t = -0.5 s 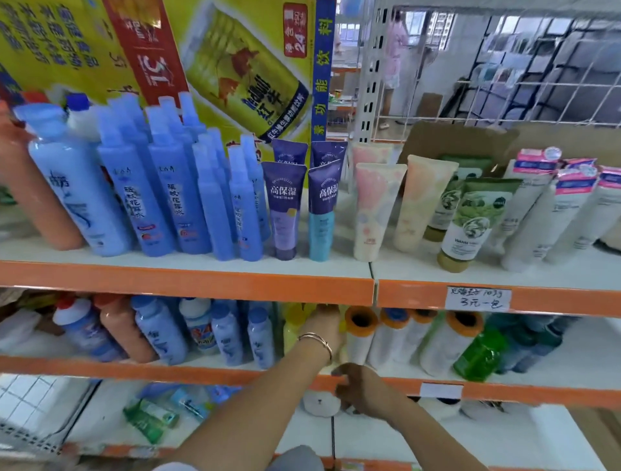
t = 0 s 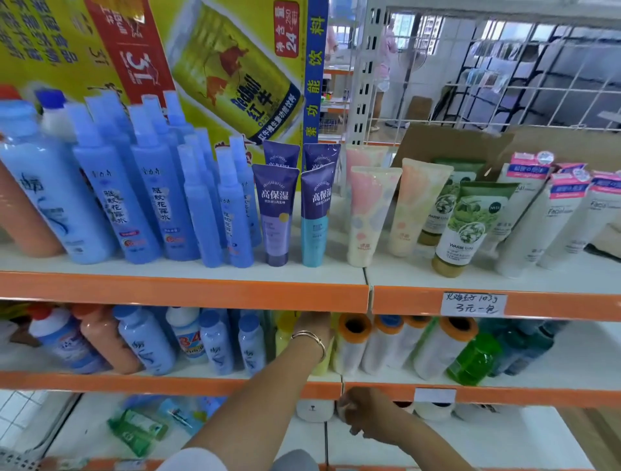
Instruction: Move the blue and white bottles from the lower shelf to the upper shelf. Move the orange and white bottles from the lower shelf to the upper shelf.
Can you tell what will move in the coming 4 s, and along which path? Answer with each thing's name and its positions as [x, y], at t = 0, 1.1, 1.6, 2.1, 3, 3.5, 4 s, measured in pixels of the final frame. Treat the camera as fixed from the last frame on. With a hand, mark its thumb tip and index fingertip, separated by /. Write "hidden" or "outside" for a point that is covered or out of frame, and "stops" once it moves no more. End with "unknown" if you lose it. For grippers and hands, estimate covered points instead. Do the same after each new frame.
white 84 disinfectant bottle with blue cap: [188, 333] [188, 333] [182, 338] [182, 338] [108, 355] [68, 241] [42, 191]
light blue shampoo bottle: [53, 189] [53, 189] [53, 189] [53, 189] [49, 183] [56, 188] outside
left hand: [330, 326]/[322, 315] [140, 394]/[142, 372] [90, 353]/[85, 352] [66, 347]/[84, 343] [52, 178]/[1, 162] [57, 207]/[31, 195] outside
right hand: [342, 417]/[342, 415] [208, 388]/[212, 383] [155, 316]/[148, 323] [164, 316]/[156, 327] outside/[29, 278] outside outside

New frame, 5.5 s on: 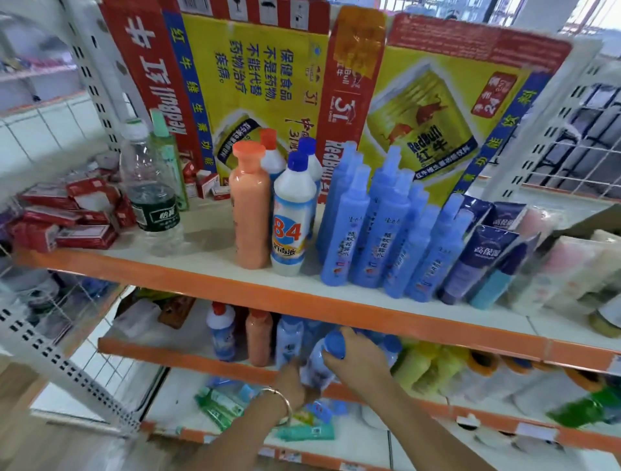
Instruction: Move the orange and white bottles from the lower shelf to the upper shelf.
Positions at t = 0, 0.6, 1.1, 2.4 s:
light blue shampoo bottle: [321, 362] [317, 347] [312, 343] [276, 341]
blue and white bottle with orange-red cap: [222, 332] [219, 327] [221, 331] [254, 241]
left hand: [321, 390]/[314, 368] [218, 348]/[226, 342] [231, 292]/[222, 276] [260, 193]/[241, 162]
right hand: [326, 346]/[335, 339] [321, 329]/[330, 331] [319, 331]/[320, 337] [230, 231]/[256, 198]

